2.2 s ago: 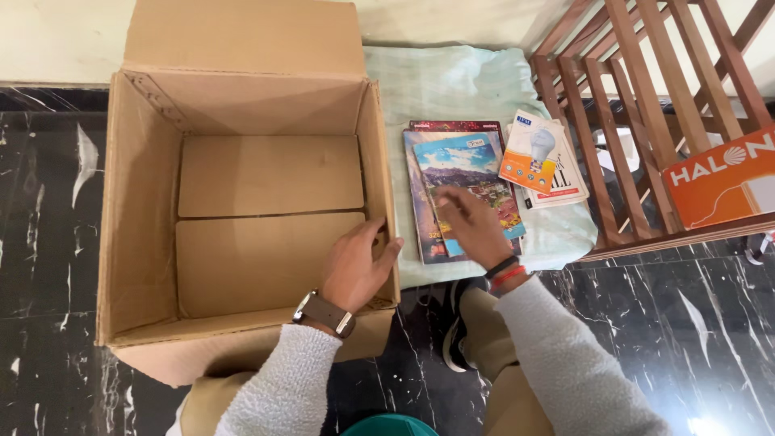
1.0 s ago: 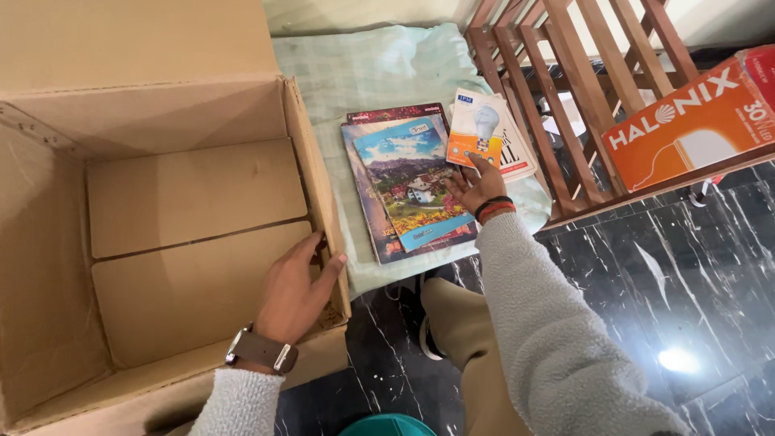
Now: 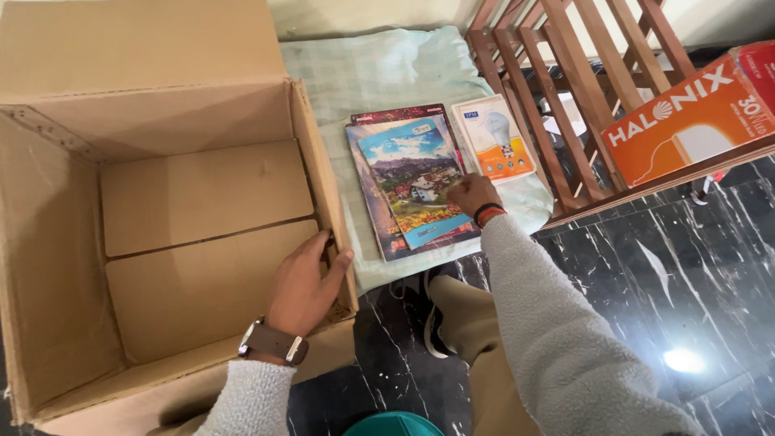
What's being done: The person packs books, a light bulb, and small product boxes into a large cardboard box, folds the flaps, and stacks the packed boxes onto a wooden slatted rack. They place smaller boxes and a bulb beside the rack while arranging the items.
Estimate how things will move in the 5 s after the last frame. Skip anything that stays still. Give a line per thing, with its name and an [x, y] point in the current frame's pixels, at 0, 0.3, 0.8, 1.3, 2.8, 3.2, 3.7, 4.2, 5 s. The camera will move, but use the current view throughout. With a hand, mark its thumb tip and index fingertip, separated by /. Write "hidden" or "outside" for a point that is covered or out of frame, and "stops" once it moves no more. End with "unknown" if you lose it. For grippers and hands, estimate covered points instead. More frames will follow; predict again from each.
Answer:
blue notebook with mountain village cover: [418, 183] [422, 181] [436, 133] [309, 138] [281, 190] [277, 193] [272, 195] [272, 208] [262, 214]
left hand: [349, 252]/[327, 232] [352, 255]/[332, 231] [357, 240]/[334, 217] [295, 197]/[300, 208] [249, 213]/[224, 190] [263, 213]/[236, 197] [266, 211]/[215, 196] [285, 212]/[261, 201] [365, 265]/[336, 228]
right hand: [449, 188]/[459, 184] [445, 209]/[475, 191] [488, 146]/[488, 148] [400, 169]/[390, 167] [433, 192]/[439, 186] [435, 197]/[448, 190] [439, 198]/[462, 196] [441, 197]/[465, 188] [442, 206]/[473, 191]

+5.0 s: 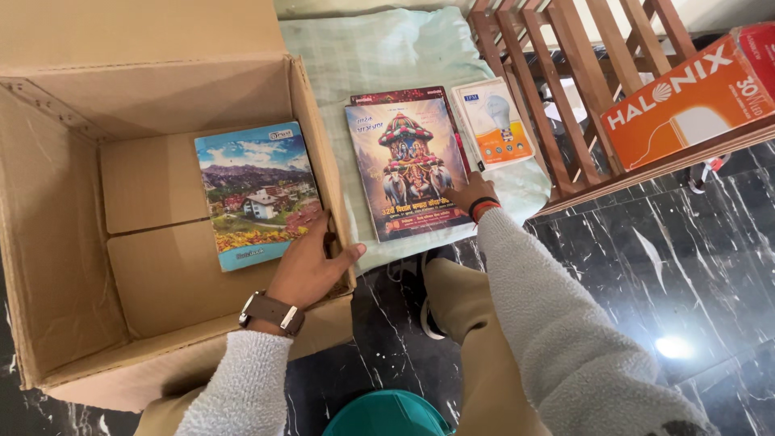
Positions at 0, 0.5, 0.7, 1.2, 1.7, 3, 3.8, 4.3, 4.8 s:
book with deity chariot and bulls cover: [408, 168] [408, 168] [406, 168] [383, 176] [388, 168] [315, 150] [177, 220] [169, 187] [184, 194]
left hand: [363, 248]/[334, 211] [358, 250]/[333, 214] [360, 250]/[336, 215] [361, 248]/[337, 213] [366, 245]/[340, 213] [290, 191]/[284, 184] [190, 231]/[214, 231] [179, 201]/[189, 207] [184, 212]/[193, 218]
right hand: [440, 191]/[472, 176] [426, 208]/[471, 172] [432, 210]/[464, 169] [416, 201]/[445, 174] [432, 166]/[453, 162] [405, 146]/[403, 144] [344, 181]/[337, 161] [346, 185]/[339, 171] [345, 188]/[338, 172]

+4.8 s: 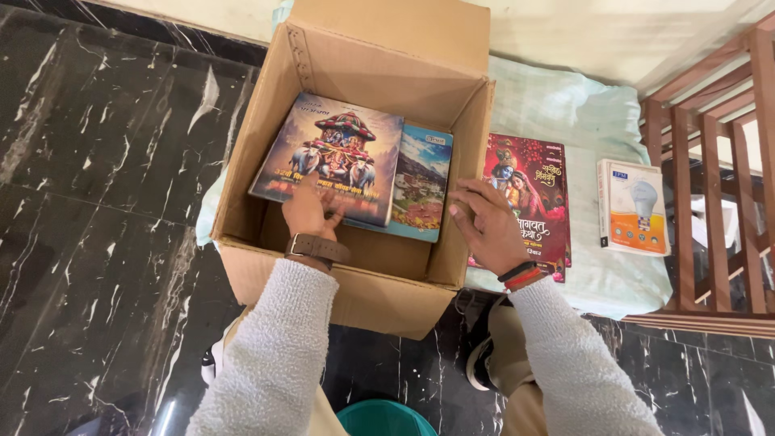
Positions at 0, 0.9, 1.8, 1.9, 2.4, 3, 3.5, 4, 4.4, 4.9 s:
red book with Radha Krishna cover: [521, 197] [521, 197] [502, 209] [500, 209] [508, 207] [558, 173] [433, 189] [411, 161] [351, 173] [388, 163]
left hand: [314, 172]/[316, 180] [371, 175]/[375, 172] [445, 271]/[436, 243] [444, 270]/[436, 246] [447, 270]/[438, 246] [445, 235]/[434, 222] [358, 174]/[385, 186] [356, 200]/[354, 183] [303, 187]/[303, 178] [345, 171]/[350, 167]
right hand: [454, 210]/[453, 194] [527, 187]/[531, 172] [523, 236]/[547, 235] [524, 234]/[547, 234] [547, 220]/[556, 223] [656, 197]/[622, 207] [515, 197]/[503, 215] [475, 200]/[465, 184] [467, 206]/[460, 190] [468, 207]/[455, 198]

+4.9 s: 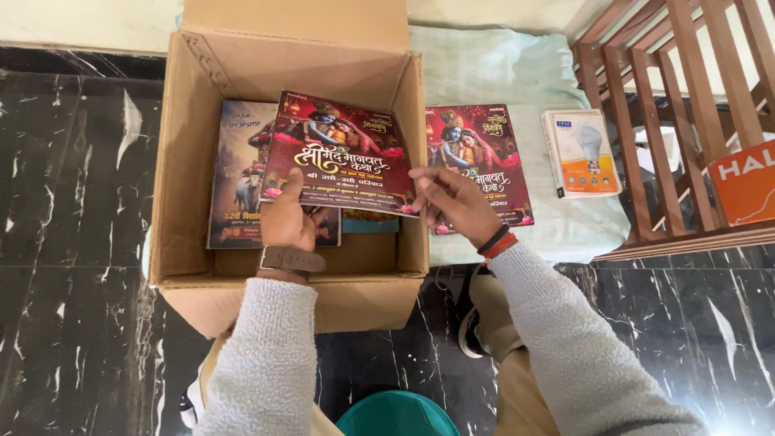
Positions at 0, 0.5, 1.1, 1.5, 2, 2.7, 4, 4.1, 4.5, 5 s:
red book with Radha Krishna cover: [338, 154] [339, 162] [337, 166] [364, 166] stops
red book with Radha Krishna cover: [476, 166] [476, 166] [476, 166] [476, 166] [468, 168] [486, 144] [299, 139] [286, 146] [270, 189] [287, 195]
left hand: [296, 171]/[301, 166] [304, 179]/[314, 176] [302, 197]/[308, 196] [315, 192]/[331, 188] [327, 192]/[340, 189] [346, 194]/[357, 191] [266, 175]/[265, 162] [255, 182]/[251, 167] [246, 207]/[220, 190] [282, 209]/[247, 170]
right hand: [427, 181]/[413, 175] [422, 181]/[408, 181] [415, 183]/[407, 189] [445, 169]/[436, 171] [476, 223]/[523, 198] [544, 167]/[546, 159] [449, 180]/[437, 178] stops

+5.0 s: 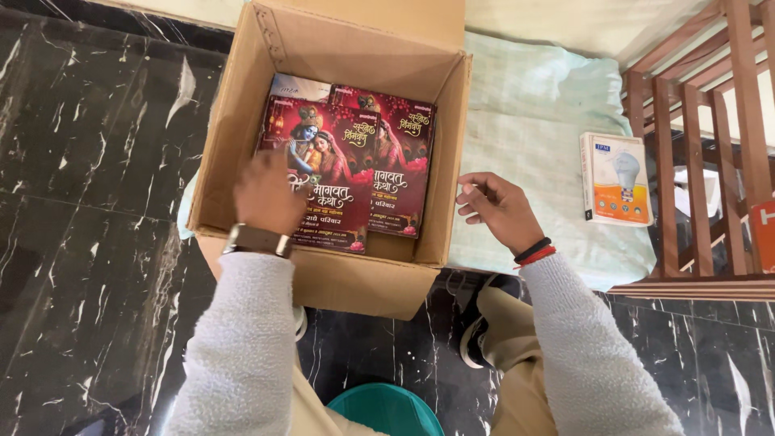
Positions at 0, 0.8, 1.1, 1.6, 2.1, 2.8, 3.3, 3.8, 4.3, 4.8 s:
white and orange booklet with light bulb picture: [619, 179] [619, 179] [619, 179] [619, 179] [619, 179] [611, 186] [607, 146] [382, 208] [363, 179] [393, 215]
left hand: [306, 191]/[280, 148] [390, 245]/[373, 228] [399, 226]/[381, 211] [402, 216]/[394, 201] [381, 206]/[376, 194] [381, 213]/[375, 199] [398, 202]/[398, 199] [361, 175]/[371, 162] [352, 158]/[348, 155] [373, 194]/[372, 177]
right hand: [468, 188]/[461, 184] [462, 195]/[461, 186] [463, 197]/[460, 188] [501, 189]/[498, 183] [593, 220]/[622, 218] [585, 219]/[586, 219] [612, 193]/[598, 195] [415, 274]/[407, 252] [504, 169]/[487, 175] [481, 167]/[474, 173]

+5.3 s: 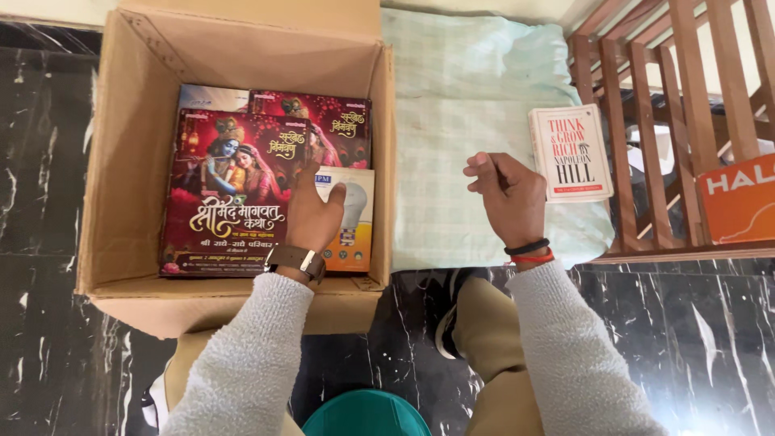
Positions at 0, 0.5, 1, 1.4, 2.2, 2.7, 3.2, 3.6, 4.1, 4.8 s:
white Think and Grow Rich book: [572, 153] [572, 153] [572, 153] [562, 146] [481, 169] [459, 190] [464, 187] [468, 183] [508, 137] [412, 151]
left hand: [341, 185]/[316, 161] [349, 196]/[334, 172] [342, 197]/[331, 174] [347, 196]/[335, 175] [344, 190]/[338, 174] [343, 185]/[337, 172] [348, 189]/[343, 175] [361, 191]/[354, 178] [369, 187]/[363, 177] [381, 195]/[369, 172]
right hand: [481, 156]/[474, 163] [571, 177]/[559, 178] [573, 192]/[572, 196] [570, 186]/[570, 187] [474, 209]/[480, 208] [489, 201]/[510, 194] [486, 202]/[506, 203] [485, 193]/[491, 192] [533, 159]/[523, 147] [466, 169]/[440, 157]

